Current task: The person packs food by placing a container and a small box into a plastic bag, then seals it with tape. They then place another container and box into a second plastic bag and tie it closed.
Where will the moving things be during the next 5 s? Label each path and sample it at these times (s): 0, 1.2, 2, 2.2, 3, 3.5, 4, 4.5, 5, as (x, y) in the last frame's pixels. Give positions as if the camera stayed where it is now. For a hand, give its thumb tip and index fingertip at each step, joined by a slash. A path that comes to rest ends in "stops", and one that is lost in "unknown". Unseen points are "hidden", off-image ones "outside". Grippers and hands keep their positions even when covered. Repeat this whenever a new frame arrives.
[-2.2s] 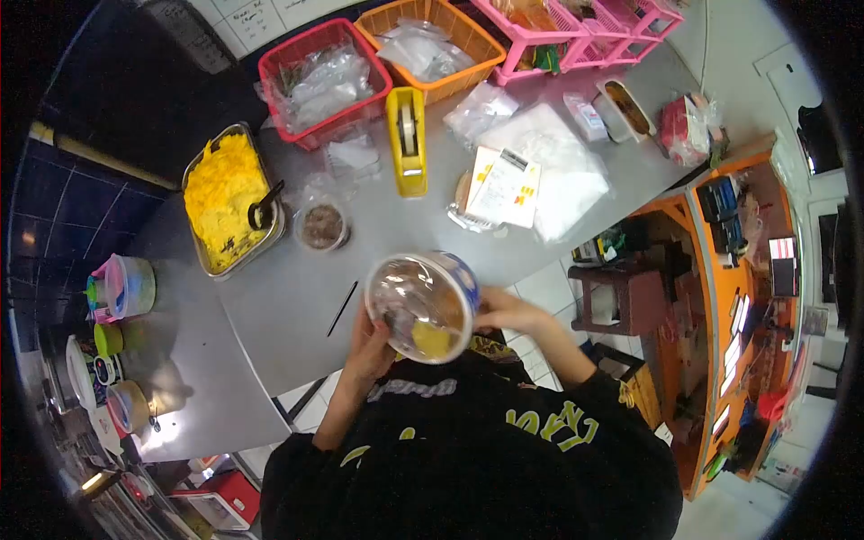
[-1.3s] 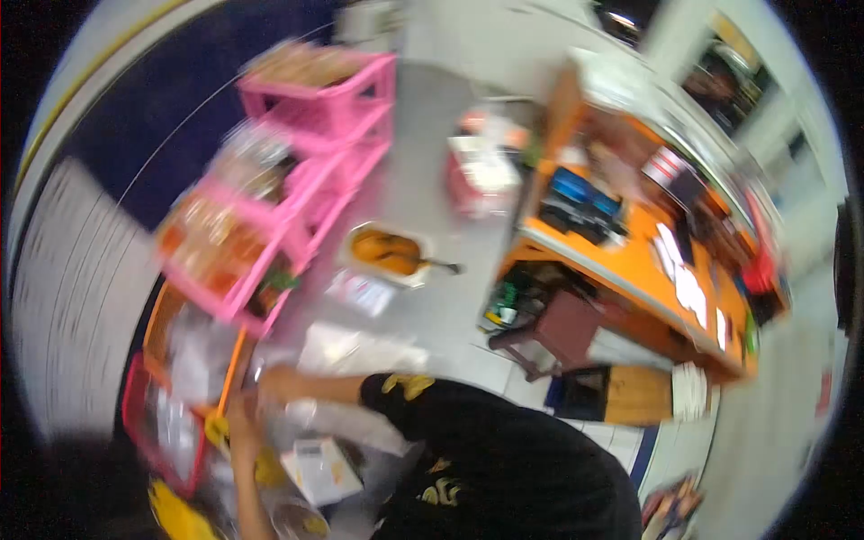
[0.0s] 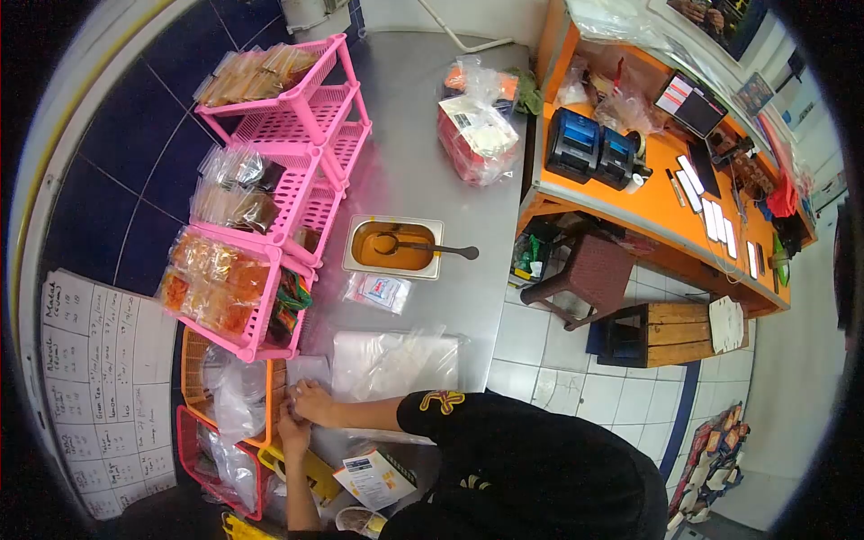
narrow clear plastic cup bag: (305, 377) (354, 479) (549, 169) (541, 147) (548, 130) (581, 128) (599, 122) (583, 109) (544, 103)
bagged red and white food box: (478, 138) (478, 138) (474, 132) (471, 136) (491, 144) (722, 70) (704, 56) (689, 46) (691, 50)
left hand: (310, 417)/(293, 401) (349, 485)/(332, 451) (549, 173)/(547, 172) (524, 146)/(522, 143) (538, 125)/(522, 134) (554, 114)/(543, 127) (574, 110)/(568, 115) (571, 102)/(560, 109) (523, 98)/(513, 105)
right hand: (300, 408)/(299, 399) (401, 457)/(394, 444) (488, 128)/(481, 106) (494, 136)/(488, 115) (529, 108)/(529, 100) (742, 38)/(745, 40) (715, 28)/(720, 27) (681, 11)/(691, 3) (500, 102)/(491, 76)

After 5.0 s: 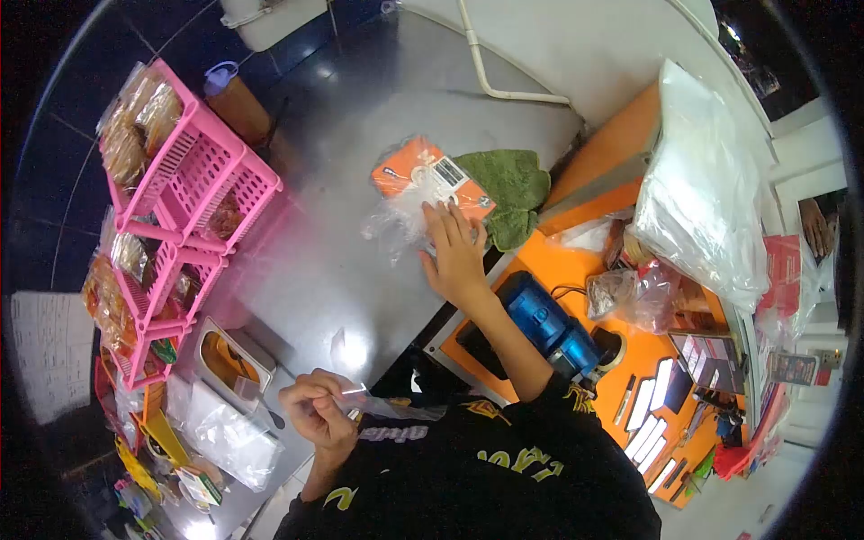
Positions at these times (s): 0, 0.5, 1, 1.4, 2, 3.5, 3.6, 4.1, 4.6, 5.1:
narrow clear plastic cup bag: (375, 404) (447, 421) (498, 466) (505, 487) (385, 453) (495, 485) (488, 493) (466, 532) outside outside
bagged orange and black food box: (429, 189) (429, 189) (429, 189) (429, 189) (427, 189) (780, 351) (780, 354) (780, 354) (780, 354) hidden
left hand: (326, 400)/(318, 389) (373, 411)/(372, 398) (476, 465)/(472, 447) (473, 485)/(466, 473) (332, 452)/(325, 437) (471, 508)/(458, 504) (471, 512)/(460, 506) outside outside outside
right hand: (423, 252)/(430, 206) (559, 308)/(590, 283) (673, 365)/(692, 372) (655, 367)/(680, 373) (442, 199)/(444, 176) (808, 364)/(816, 377) (762, 386)/(775, 394) (695, 360)/(685, 359) (533, 522)/(548, 505) outside

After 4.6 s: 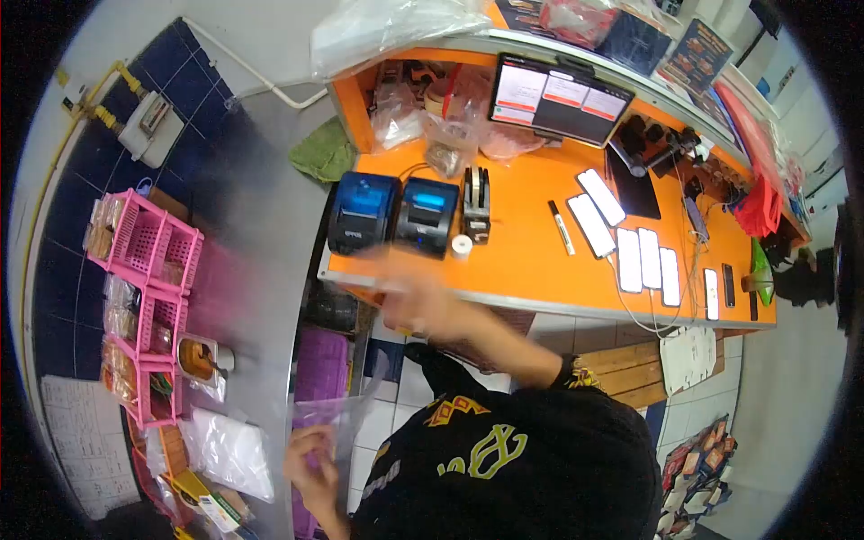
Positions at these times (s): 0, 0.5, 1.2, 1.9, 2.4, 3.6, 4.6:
narrow clear plastic cup bag: (331, 418) outside (441, 539) (459, 507) (484, 465) (353, 532) outside
left hand: (317, 440)/(313, 442) (430, 526)/(413, 523) (397, 528)/(401, 518) (438, 520)/(427, 490) (488, 462)/(475, 429) (403, 537)/(362, 518) outside
right hand: (377, 312)/(365, 272) outside/(456, 531) (451, 524)/(451, 515) (459, 475)/(454, 476) (512, 429)/(495, 437) outside/(414, 532) outside

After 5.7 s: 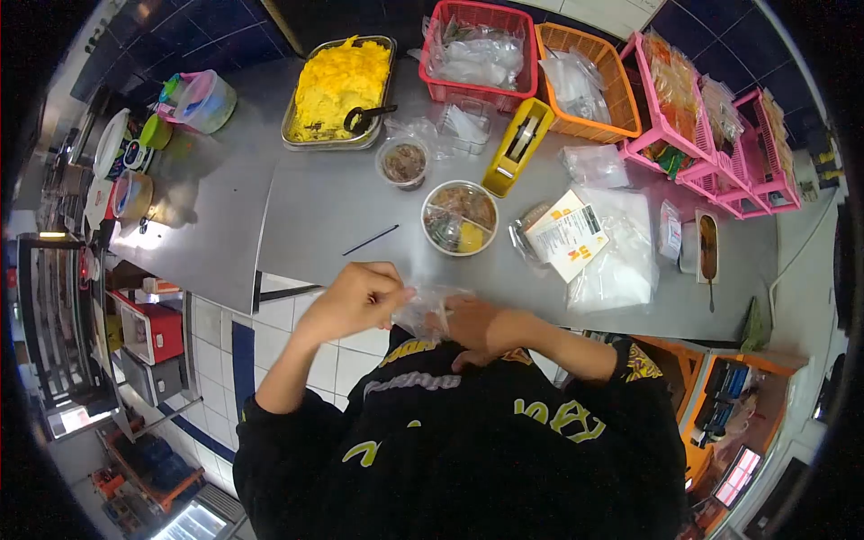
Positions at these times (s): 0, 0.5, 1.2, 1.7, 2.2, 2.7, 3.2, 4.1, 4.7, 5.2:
narrow clear plastic cup bag: (429, 309) (346, 254) (323, 238) (353, 229) (375, 272) (378, 319) (356, 316) (297, 308) (270, 253) (208, 195)
plastic cup of brown drink: (402, 162) (396, 163) (357, 229) (359, 235) (381, 281) (384, 321) (378, 308) (324, 301) (294, 266) (242, 245)
left hand: (408, 290)/(394, 307) (322, 278)/(325, 240) (338, 266)/(324, 211) (350, 235)/(359, 215) (354, 288)/(364, 244) (334, 337)/(372, 276) (331, 334)/(356, 268) (275, 331)/(314, 258) (299, 295)/(311, 217) (281, 229)/(264, 239)
right hand: (457, 369)/(430, 331) (397, 181)/(383, 136) (355, 249)/(334, 197) (348, 235)/(330, 192) (415, 265)/(433, 244) (365, 276)/(351, 267) (330, 253)/(305, 238) (300, 246)/(271, 196) (30, 228)/(88, 103) unknown

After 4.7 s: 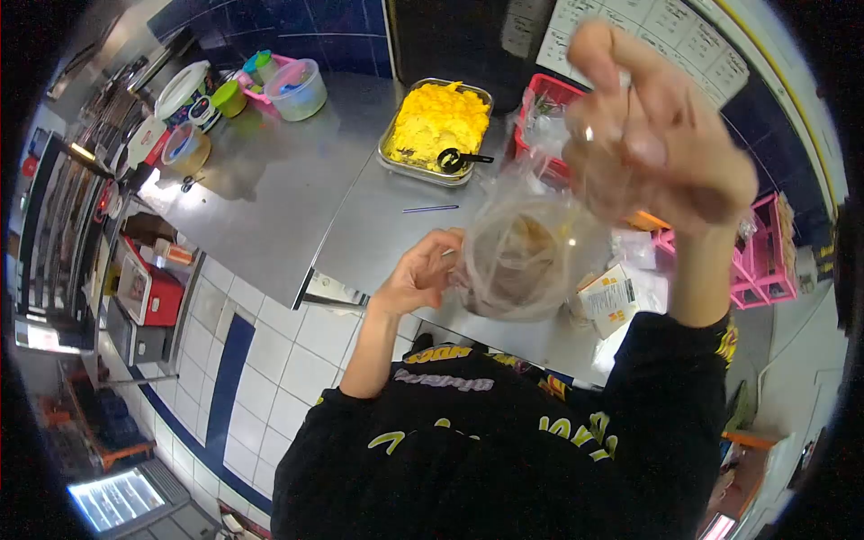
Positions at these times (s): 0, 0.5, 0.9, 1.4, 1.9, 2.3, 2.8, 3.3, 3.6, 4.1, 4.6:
narrow clear plastic cup bag: (520, 243) (546, 184) (497, 231) (495, 247) (506, 224) (472, 201) (471, 298) (471, 388) (441, 361) (432, 300) (449, 254)
plastic cup of brown drink: (516, 261) (528, 226) (506, 265) (490, 264) (502, 265) (474, 213) (476, 306) (484, 394) (454, 370) (437, 303) (448, 274)
left hand: (442, 293)/(457, 231) (456, 231)/(430, 234) (536, 290)/(516, 206) (511, 273)/(515, 233) (603, 169)/(600, 155) (492, 187)/(494, 183) (477, 314)/(484, 308) (483, 397)/(504, 383) (453, 362)/(457, 347) (440, 287)/(444, 287) (443, 259)/(438, 253)

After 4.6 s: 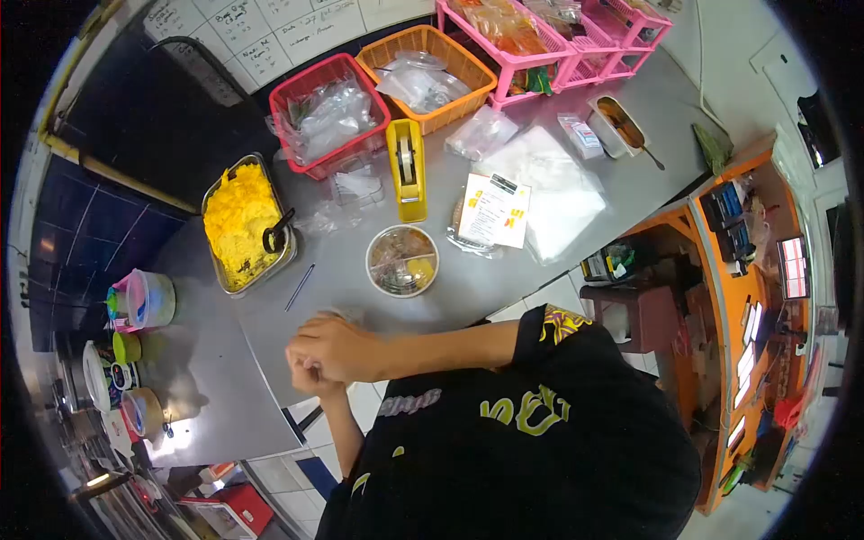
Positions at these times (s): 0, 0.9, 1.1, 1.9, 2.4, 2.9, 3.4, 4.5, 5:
narrow clear plastic cup bag: (332, 320) (322, 292) stops
plastic cup of brown drink: (339, 344) (322, 292) stops
large clear plastic bag: hidden (581, 176) (563, 173) (650, 218) (602, 211) (539, 256) (362, 349) (356, 438) (513, 433)
left hand: (320, 345)/(313, 344) (542, 254)/(508, 199) (591, 217)/(558, 158) (479, 107)/(475, 109) (590, 231)/(598, 171) (530, 284)/(511, 232) (377, 339)/(380, 324) (249, 433)/(253, 441) (487, 419)/(487, 416)
right hand: (311, 368)/(305, 359) (561, 155)/(591, 146) (561, 146)/(581, 153) (694, 216)/(690, 213) (620, 246)/(628, 208) (585, 261)/(579, 179) (415, 354)/(408, 317) (465, 434)/(459, 440) (576, 397)/(570, 379)

